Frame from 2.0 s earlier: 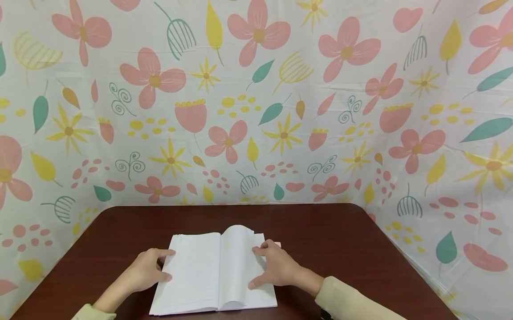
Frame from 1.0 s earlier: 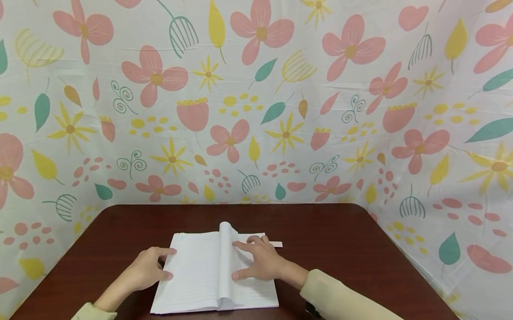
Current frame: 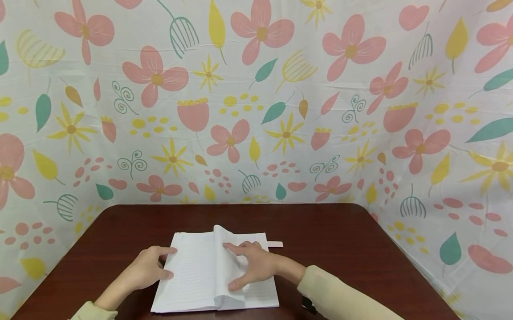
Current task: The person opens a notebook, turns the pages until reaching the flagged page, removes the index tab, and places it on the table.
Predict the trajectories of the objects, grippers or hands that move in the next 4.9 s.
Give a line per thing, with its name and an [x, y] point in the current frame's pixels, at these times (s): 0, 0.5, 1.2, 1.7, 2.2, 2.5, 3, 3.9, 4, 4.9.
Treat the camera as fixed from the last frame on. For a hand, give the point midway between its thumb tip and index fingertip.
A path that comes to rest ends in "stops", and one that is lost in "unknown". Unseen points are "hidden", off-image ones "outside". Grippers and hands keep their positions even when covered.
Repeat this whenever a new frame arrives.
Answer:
white lined notebook page: [224, 266] [223, 263] [217, 263] [211, 265] [208, 265] [210, 265] [209, 265] [194, 270] stops
right hand: [235, 263] [236, 253] [234, 248] [229, 249] [226, 249] [226, 250] [221, 252] [219, 257] [219, 259] [230, 262]

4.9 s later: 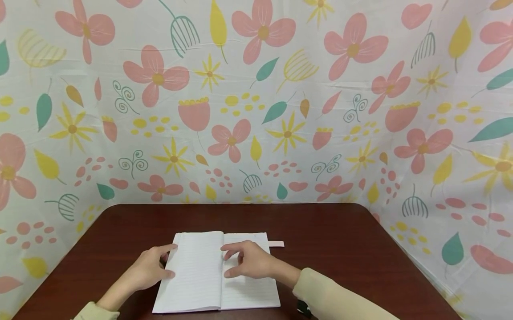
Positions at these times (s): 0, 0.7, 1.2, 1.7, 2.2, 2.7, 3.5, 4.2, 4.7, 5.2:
white lined notebook page: [247, 280] [247, 280] [247, 280] [247, 270] [245, 268] [241, 265] [232, 262] [231, 259] [224, 262] [216, 263]
right hand: [231, 262] [271, 265] [275, 266] [275, 269] [272, 271] [265, 269] [250, 261] [247, 251] [240, 253] [233, 253]

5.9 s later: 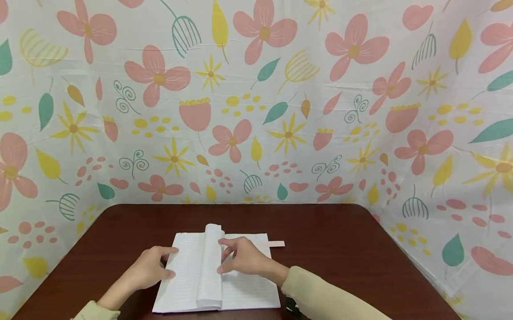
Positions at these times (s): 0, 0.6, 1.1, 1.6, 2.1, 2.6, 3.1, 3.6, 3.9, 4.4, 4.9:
white lined notebook page: [210, 265] [207, 265] [205, 266] [201, 265] [197, 270] stops
left hand: [185, 262] [185, 262] [185, 262] [184, 263] [184, 263] [186, 263] [189, 256] [227, 258] [233, 263] [231, 266] [230, 267]
right hand: [225, 257] [222, 256] [220, 259] [220, 261] [223, 260] [244, 256] [270, 246] [274, 244] stops

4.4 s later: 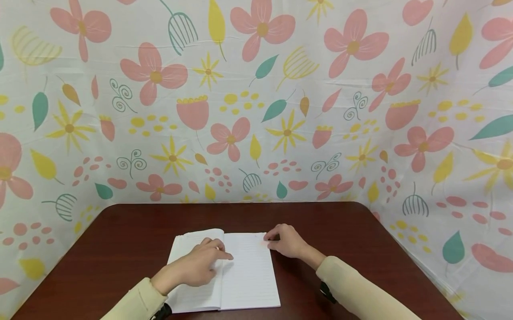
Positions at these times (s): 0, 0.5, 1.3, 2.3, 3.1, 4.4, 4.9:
pale pink index tab: [265, 243] [267, 243] [265, 242] [266, 243] [282, 245] [291, 242] [291, 242]
right hand: [275, 243] [275, 243] [274, 243] [274, 243] [288, 244] [300, 241] [300, 241]

